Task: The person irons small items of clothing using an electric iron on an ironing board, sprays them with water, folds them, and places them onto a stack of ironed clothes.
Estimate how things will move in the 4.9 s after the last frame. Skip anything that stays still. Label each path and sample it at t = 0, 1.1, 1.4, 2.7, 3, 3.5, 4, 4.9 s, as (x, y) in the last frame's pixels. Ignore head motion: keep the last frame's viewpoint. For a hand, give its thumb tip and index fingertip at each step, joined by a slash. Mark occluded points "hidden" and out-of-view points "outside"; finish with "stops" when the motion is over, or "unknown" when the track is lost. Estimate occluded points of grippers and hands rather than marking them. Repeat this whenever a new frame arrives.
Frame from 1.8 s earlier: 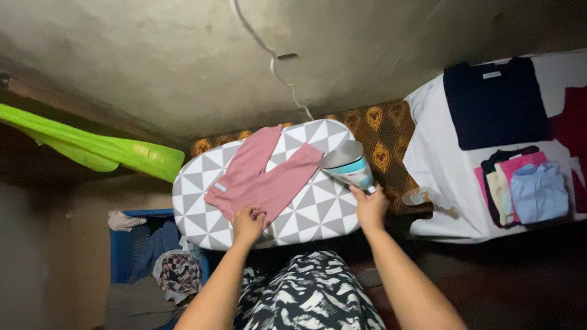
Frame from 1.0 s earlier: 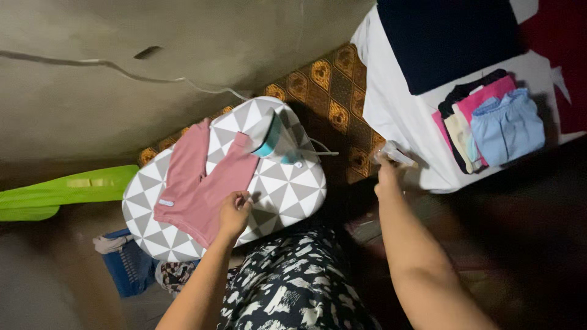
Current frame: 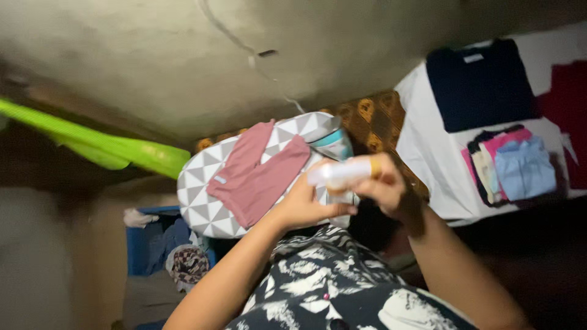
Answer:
clear plastic spray bottle: (343, 179) (325, 217) (314, 214) (342, 215) (339, 229) (402, 206) (407, 187) (416, 192)
left hand: (351, 219)/(350, 173) (198, 232)/(201, 229) (192, 227)/(195, 224) (210, 212)/(215, 208) (236, 203)/(239, 200) (256, 195)/(257, 193) (277, 177)/(279, 177) (238, 206)/(242, 202)
right hand: (359, 190)/(343, 183) (282, 214)/(293, 221) (268, 206)/(282, 217) (307, 194)/(316, 199) (307, 212)/(317, 220) (395, 189)/(414, 184) (403, 181)/(427, 174) (342, 179)/(348, 153)

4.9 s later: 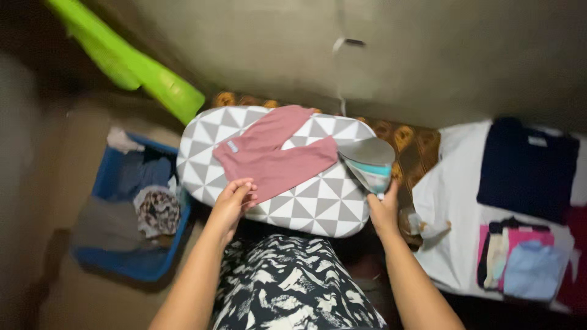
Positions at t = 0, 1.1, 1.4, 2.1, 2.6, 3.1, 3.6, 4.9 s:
white and turquoise electric iron: (370, 165) (346, 165) (349, 160) (317, 156) (317, 154) (316, 167) (303, 165) (303, 164)
small pink pants: (271, 156) (267, 148) (268, 147) (251, 149) (243, 155) (243, 153) (230, 155) (231, 156)
left hand: (248, 183)/(252, 180) (233, 197)/(225, 194) (234, 181)/(225, 181) (217, 177)/(209, 175) (209, 182)/(206, 181) (213, 167)/(211, 169) (201, 172)/(199, 171) (273, 171)/(270, 153)
right hand: (371, 195)/(386, 169) (357, 167)/(360, 162) (356, 161)/(368, 153) (310, 138)/(332, 142) (311, 135)/(332, 143) (312, 152)/(333, 158) (296, 154)/(317, 154) (297, 164)/(316, 158)

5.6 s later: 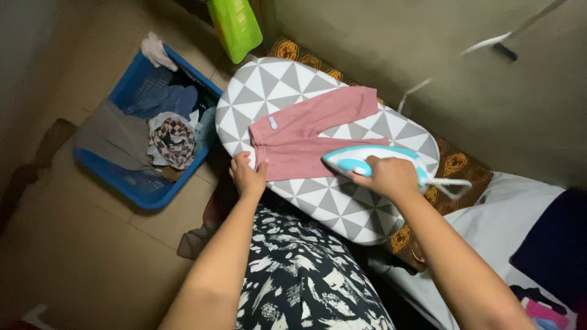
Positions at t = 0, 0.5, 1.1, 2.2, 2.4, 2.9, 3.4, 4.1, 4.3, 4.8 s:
white and turquoise electric iron: (373, 164) (361, 152) (341, 152) (387, 160) (352, 169) (367, 169) (376, 165) (352, 176) (362, 180) (383, 193)
small pink pants: (308, 136) (299, 133) (359, 132) (359, 132) (359, 132) (359, 132) (350, 135) (360, 139) (379, 143) (375, 142)
left hand: (267, 162)/(248, 152) (263, 167)/(250, 163) (252, 161)/(249, 158) (246, 146)/(249, 144) (256, 144)/(259, 143) (262, 150)/(263, 149) (279, 135)/(273, 138) (279, 143)/(263, 121) (294, 144)/(292, 114) (299, 194)/(316, 181)
right hand: (352, 177)/(372, 169) (338, 164)/(359, 155) (315, 165)/(335, 154) (366, 176)/(376, 163) (327, 190)/(339, 175) (343, 186)/(355, 173) (351, 176)/(365, 169) (329, 189)/(342, 181) (338, 187)/(353, 179) (379, 174)/(388, 187)

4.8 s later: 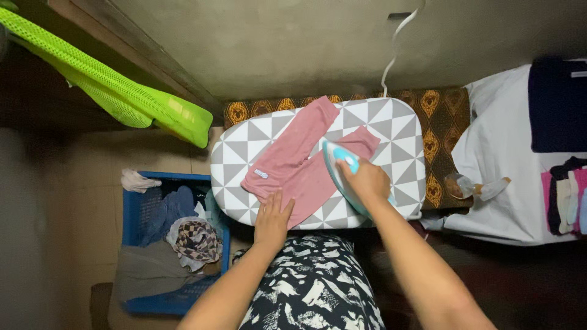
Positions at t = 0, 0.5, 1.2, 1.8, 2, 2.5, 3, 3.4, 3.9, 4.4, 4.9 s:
white and turquoise electric iron: (354, 176) (354, 159) (351, 149) (342, 161) (341, 159) (335, 174) (334, 163) (328, 165) (336, 166) (345, 164) (349, 164)
left hand: (284, 216)/(292, 196) (287, 225)/(289, 197) (280, 230)/(286, 188) (276, 229)/(286, 191) (278, 231)/(286, 195) (278, 237)/(282, 206) (274, 232)/(272, 210) (246, 229)/(239, 214) (236, 236)/(232, 231) (250, 200)/(250, 195) (243, 199)/(244, 194)
right hand: (339, 163)/(358, 167) (342, 142)/(363, 149) (342, 131)/(360, 140) (337, 143)/(353, 150) (334, 140)/(352, 150) (327, 158)/(345, 167) (324, 143)/(343, 151) (316, 165)/(334, 152) (317, 162)/(338, 157) (332, 150)/(351, 156) (331, 156)/(354, 147)

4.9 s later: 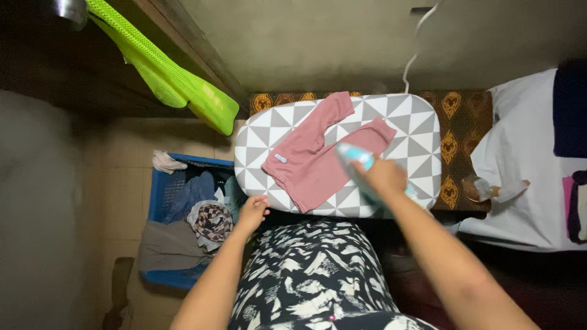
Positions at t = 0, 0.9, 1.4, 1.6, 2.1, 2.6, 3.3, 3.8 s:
white and turquoise electric iron: (369, 175) (347, 185) (368, 173) (384, 197) (435, 175) (429, 160) stops
small pink pants: (319, 152) (319, 152) (319, 152) (319, 152) (324, 172) (326, 184) (303, 210) (310, 210)
left hand: (265, 202)/(266, 198) (258, 205)/(258, 200) (265, 209)/(264, 206) (279, 214)/(278, 212) (297, 210)/(294, 207) (302, 216)/(292, 214) (267, 236)/(266, 234) (278, 212)/(260, 210)
right hand: (353, 164)/(375, 159) (335, 173)/(350, 174) (357, 159)/(369, 153) (374, 189)/(390, 186) (432, 156)/(451, 162) (387, 164)/(383, 152) (353, 170)/(357, 165) (337, 162)/(346, 154)

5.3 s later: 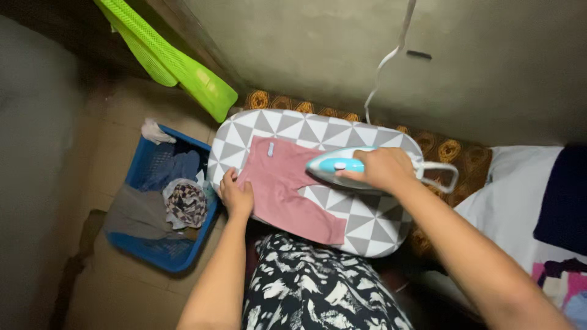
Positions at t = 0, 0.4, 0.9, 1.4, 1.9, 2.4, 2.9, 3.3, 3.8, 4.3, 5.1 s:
white and turquoise electric iron: (354, 169) (348, 164) (339, 161) (313, 160) (310, 158) (300, 159) (309, 158) (309, 164) (311, 160) (309, 155) (372, 168)
small pink pants: (287, 186) (284, 178) (278, 178) (286, 180) (295, 182) stops
left hand: (249, 180)/(234, 165) (247, 169)/(237, 156) (260, 150)/(249, 146) (255, 150)/(246, 142) (246, 149)/(240, 142) (223, 157)/(219, 151) (224, 161)/(223, 156) (235, 156)/(233, 152) (231, 159)/(229, 154) (230, 160)/(227, 154) (243, 150)/(239, 143)
right hand: (340, 177)/(357, 162) (328, 170)/(346, 163) (316, 161)/(335, 156) (289, 169)/(309, 161) (291, 156)/(313, 152) (276, 173)/(295, 162) (286, 152)/(308, 151) (286, 176)/(304, 167) (285, 170)/(308, 163) (287, 153)/(309, 154) (380, 156)/(392, 172)

